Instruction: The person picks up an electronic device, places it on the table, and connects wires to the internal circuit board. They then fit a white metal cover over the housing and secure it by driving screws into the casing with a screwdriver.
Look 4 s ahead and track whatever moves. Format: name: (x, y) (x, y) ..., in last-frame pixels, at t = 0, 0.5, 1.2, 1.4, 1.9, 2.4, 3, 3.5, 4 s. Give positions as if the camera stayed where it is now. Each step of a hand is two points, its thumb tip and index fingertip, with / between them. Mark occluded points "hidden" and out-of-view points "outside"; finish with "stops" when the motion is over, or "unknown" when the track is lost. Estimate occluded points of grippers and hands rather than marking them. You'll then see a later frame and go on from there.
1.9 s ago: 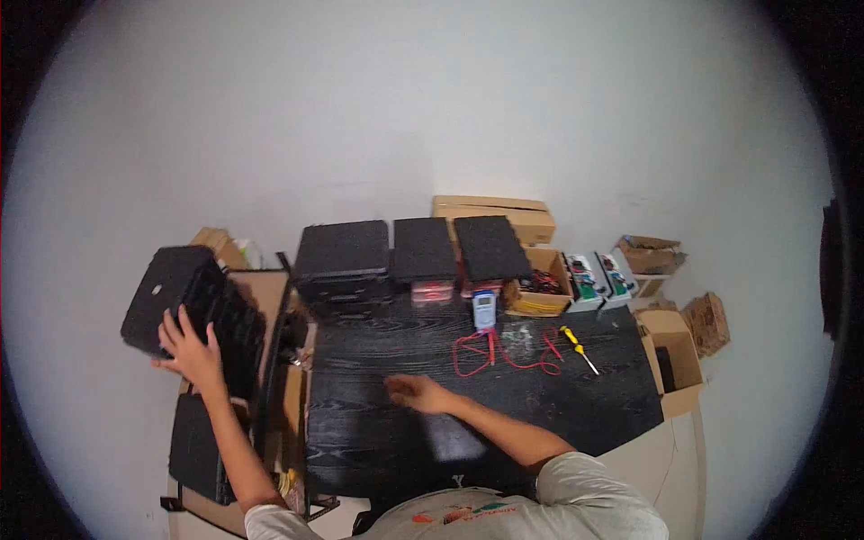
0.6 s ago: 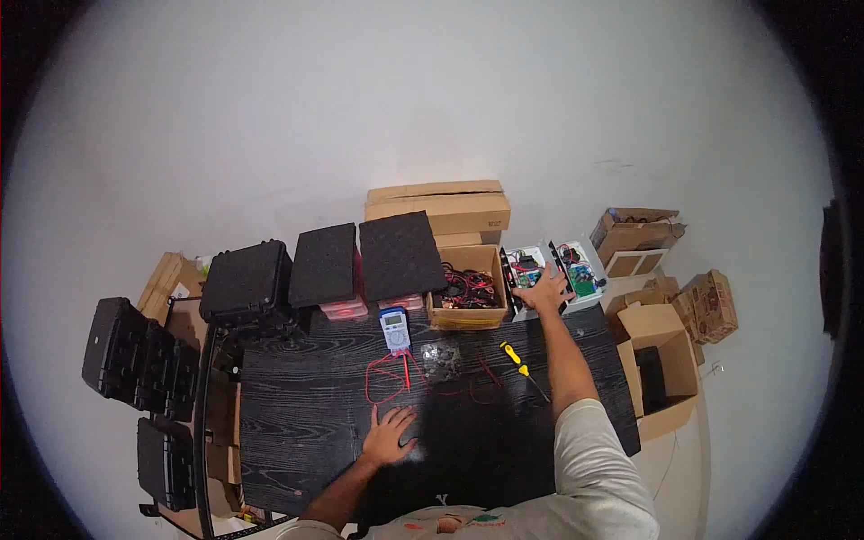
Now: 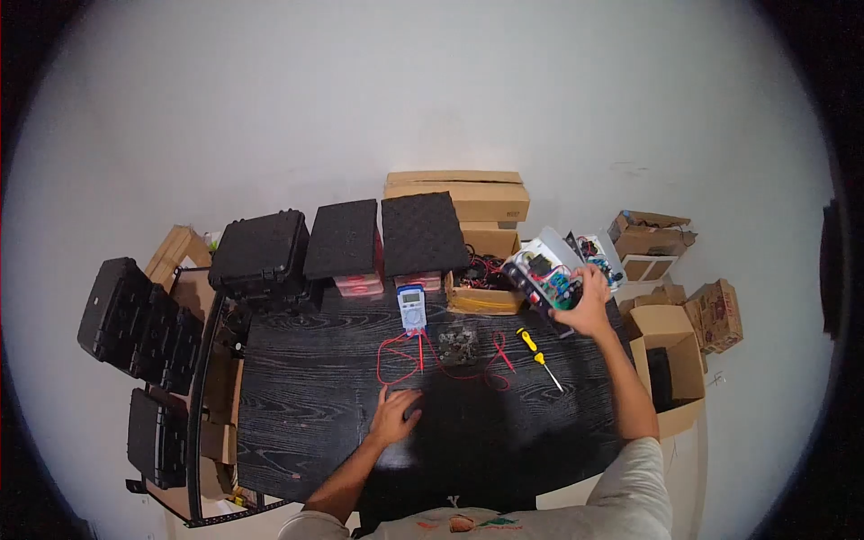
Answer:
open metal electronic device with circuit board: (547, 273) (444, 425) stops
left hand: (421, 412)/(419, 393) (398, 394)/(409, 381) (416, 398)/(415, 394) (416, 398)/(416, 395) (418, 402)/(417, 397) (416, 386)/(425, 382) stops
right hand: (555, 313)/(574, 275) (479, 451)/(465, 416) (477, 455)/(467, 426) (477, 457)/(465, 425) (455, 343)/(457, 337) (445, 342)/(446, 337) (446, 333)/(446, 331) (449, 334)/(449, 331) (456, 336)/(457, 335)

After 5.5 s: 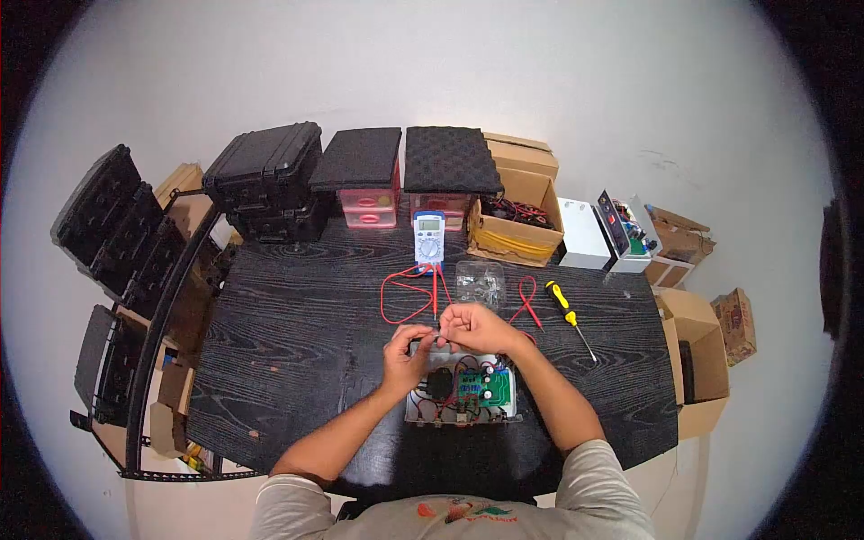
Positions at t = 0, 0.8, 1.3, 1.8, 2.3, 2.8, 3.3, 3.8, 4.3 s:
small metal screw: (439, 333) (439, 334) (447, 335) (456, 318) (463, 338) hidden hidden hidden hidden
left hand: (431, 338)/(428, 329) (432, 340)/(427, 329) (440, 342)/(441, 332) (442, 357)/(446, 349) (445, 380)/(446, 367) (430, 400)/(438, 371) stops
right hand: (442, 334)/(443, 334) (447, 339)/(443, 334) (450, 340)/(449, 332) (461, 322)/(458, 319) (471, 352)/(464, 342) (461, 386)/(449, 375) stops

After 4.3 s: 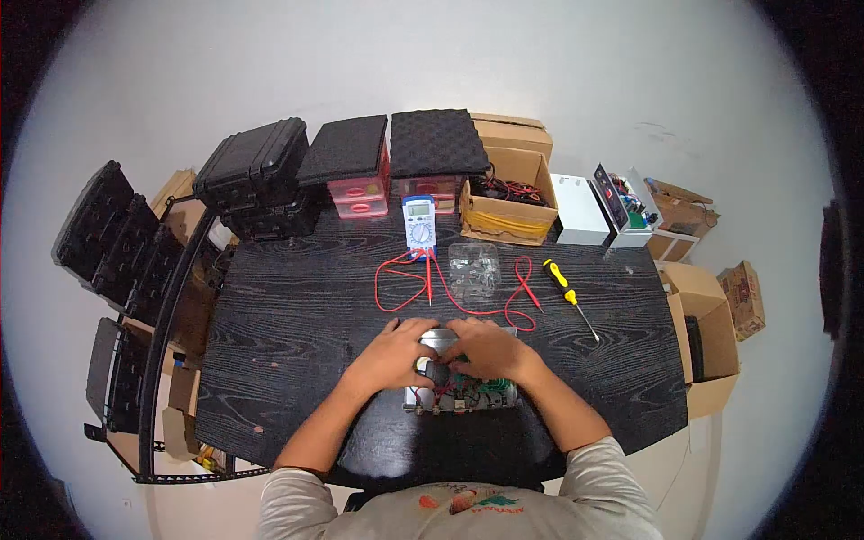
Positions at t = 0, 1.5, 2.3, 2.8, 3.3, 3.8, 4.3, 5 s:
open metal electronic device with circuit board: (460, 374) (460, 374) (454, 370) (438, 380) (436, 366) (445, 361) (470, 313) (454, 313)
left hand: (427, 386)/(432, 357) (426, 380)/(429, 356) (429, 365)/(420, 344) (398, 440)/(399, 401) (464, 413)/(463, 399) (452, 404)/(452, 391) (474, 390)/(462, 359) (465, 380)/(453, 354)
right hand: (458, 369)/(445, 361) (450, 363)/(444, 355) (462, 407)/(450, 386) (470, 380)/(475, 345) (432, 353)/(427, 316) (514, 304)/(511, 287) (500, 362)/(495, 349) (482, 344)/(488, 342)

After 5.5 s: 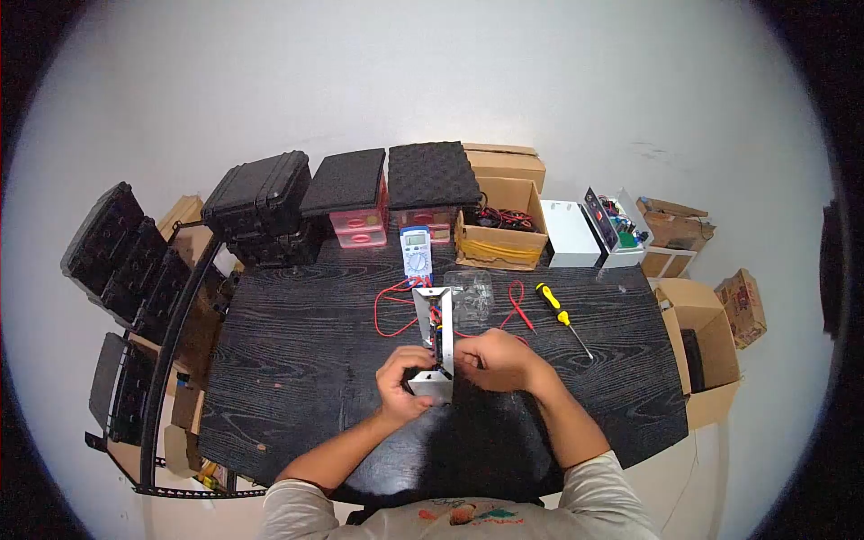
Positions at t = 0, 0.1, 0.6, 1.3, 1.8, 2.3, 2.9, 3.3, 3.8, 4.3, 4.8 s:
left hand: (444, 395)/(427, 363) (439, 374)/(428, 353) (446, 376)/(450, 360) stops
right hand: (466, 366)/(471, 364) (466, 366)/(469, 364) (466, 369)/(471, 364) (479, 285)/(479, 286) (471, 287)/(476, 290) (471, 297)/(473, 288) (460, 366)/(467, 356) (460, 369)/(467, 353) (460, 370)/(464, 353) (461, 369)/(460, 358) (461, 361)/(452, 361)

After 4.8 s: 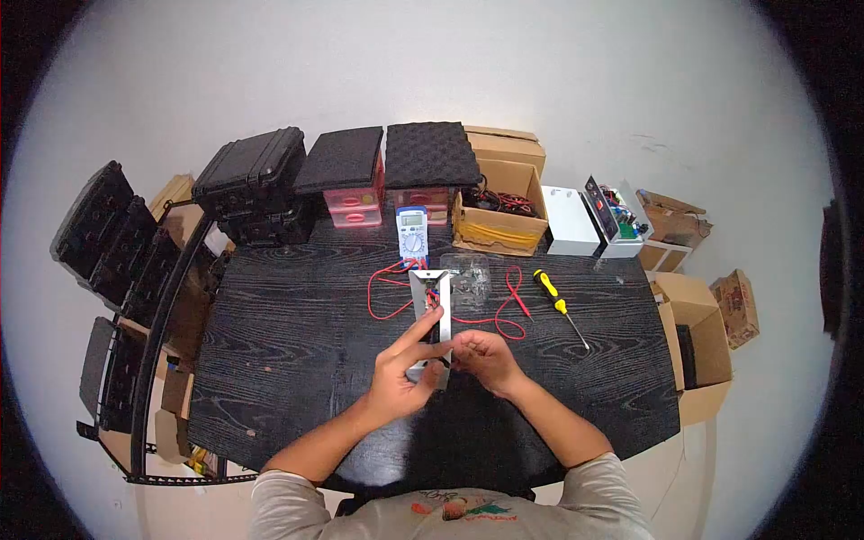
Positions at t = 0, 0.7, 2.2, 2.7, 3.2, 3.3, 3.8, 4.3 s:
open metal electronic device with circuit board: (432, 325) (432, 326) (433, 326) (432, 326) (433, 327) (436, 327) (461, 327) (438, 363)
left hand: (442, 360)/(442, 347) (442, 363)/(446, 346) (442, 363)/(446, 346) (442, 361)/(443, 348) (445, 363)/(446, 348) (447, 368)/(450, 347) (450, 387)/(434, 284) (435, 405)/(456, 315)
right hand: (457, 348)/(448, 347) (453, 355)/(454, 345) (461, 365)/(455, 352) (456, 369)/(457, 351) (457, 356)/(456, 350) (454, 355)/(456, 354) (486, 337)/(478, 326) (492, 277)/(491, 272)

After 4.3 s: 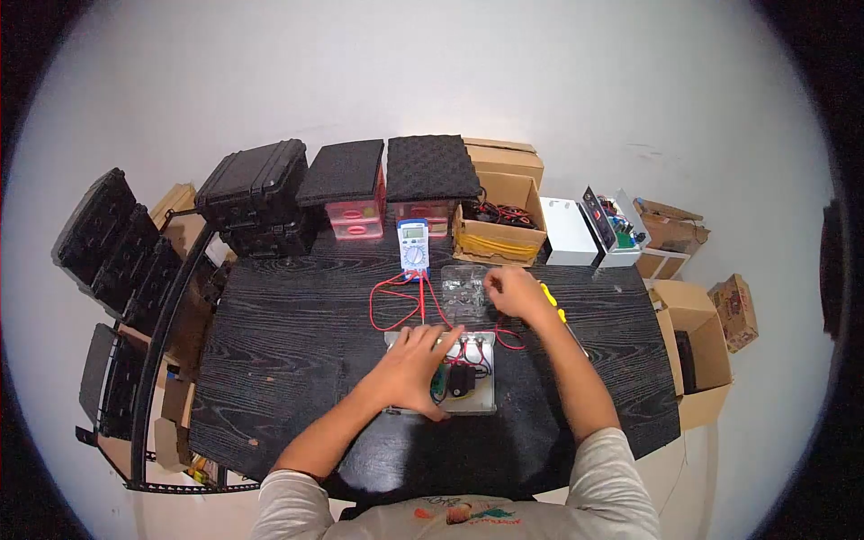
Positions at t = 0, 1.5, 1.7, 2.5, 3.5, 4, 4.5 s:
left hand: (437, 414)/(458, 325) (459, 415)/(462, 341) (459, 414)/(462, 343) (460, 412)/(461, 343) (459, 356)/(460, 361) (465, 362)/(463, 364) (464, 364)/(462, 366)
right hand: (492, 288)/(491, 283) (477, 290)/(489, 286) (479, 302)/(489, 300) (462, 287)/(468, 287) (468, 292)/(466, 289) stops

